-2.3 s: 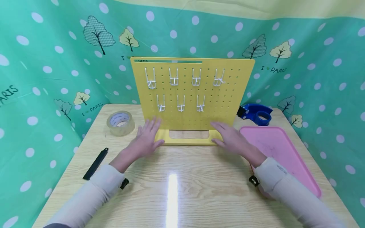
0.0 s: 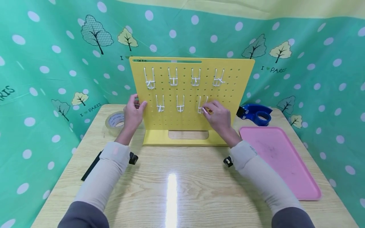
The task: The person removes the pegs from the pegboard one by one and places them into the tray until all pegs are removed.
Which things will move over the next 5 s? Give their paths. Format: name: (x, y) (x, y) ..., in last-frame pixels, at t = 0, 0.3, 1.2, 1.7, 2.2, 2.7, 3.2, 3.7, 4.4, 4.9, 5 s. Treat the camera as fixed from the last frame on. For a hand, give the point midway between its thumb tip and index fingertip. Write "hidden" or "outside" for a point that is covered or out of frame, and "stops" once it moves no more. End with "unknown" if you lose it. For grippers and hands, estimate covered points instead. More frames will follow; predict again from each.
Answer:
white wire peg hook: (202, 107) (213, 112) (250, 134) stops
right hand: (201, 107) (212, 113) (250, 135) (248, 137) (249, 137) (256, 124) (242, 109) (210, 112) (182, 108) (179, 107) (178, 106)

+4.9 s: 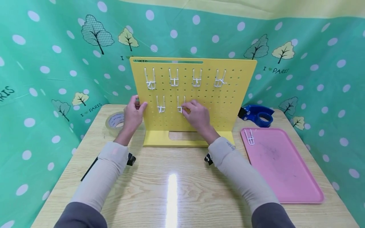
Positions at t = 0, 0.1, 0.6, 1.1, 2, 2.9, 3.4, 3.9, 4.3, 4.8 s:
white wire peg hook: (181, 106) (181, 106) (181, 106) (185, 107) (232, 118) (263, 133) (260, 137) stops
right hand: (179, 107) (179, 107) (179, 107) (183, 107) (232, 120) (263, 135) (262, 139) (262, 140) (265, 138) (265, 118)

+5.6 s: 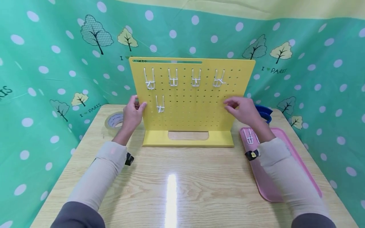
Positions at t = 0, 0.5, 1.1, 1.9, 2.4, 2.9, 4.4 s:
white wire peg hook: (160, 106) (160, 106) (160, 106) (159, 106) (159, 106) (161, 108) (237, 121)
right hand: (224, 106) (193, 106) (164, 108) (156, 107) (155, 107) (158, 109) (238, 123)

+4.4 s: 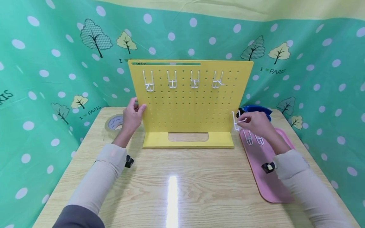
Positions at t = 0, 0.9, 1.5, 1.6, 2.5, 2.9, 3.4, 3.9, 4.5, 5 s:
white wire peg hook: (236, 122) (272, 131) (268, 138) stops
right hand: (237, 124) (273, 133) (269, 139) (269, 140) (278, 121) (264, 104) (242, 90) (225, 83) (217, 81) (217, 80)

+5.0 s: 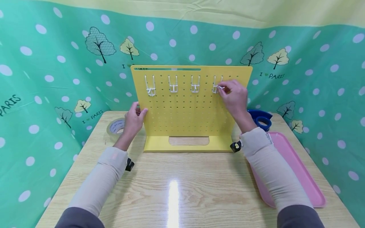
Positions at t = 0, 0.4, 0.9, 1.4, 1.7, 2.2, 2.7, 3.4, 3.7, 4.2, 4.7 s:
white wire peg hook: (217, 86) (218, 86) (233, 91) (260, 102) (270, 110) (281, 125) (279, 138) (277, 140) stops
right hand: (217, 85) (218, 84) (234, 89) (262, 102) (273, 110) (282, 126) (281, 139) (280, 141) (281, 140) (288, 127) (275, 110)

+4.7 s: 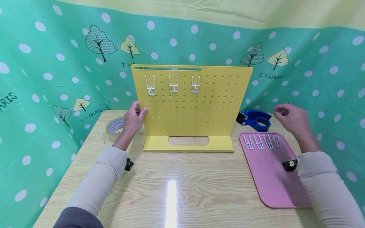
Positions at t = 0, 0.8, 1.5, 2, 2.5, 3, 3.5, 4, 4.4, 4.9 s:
white wire peg hook: (196, 85) (196, 85) (196, 85) (195, 85) (195, 85) (205, 90) (229, 113) (247, 136) (252, 149) (255, 156)
right hand: (275, 111) (234, 95) (204, 89) (195, 85) (194, 84) (206, 90) (230, 114) (247, 137) (252, 151) (253, 157)

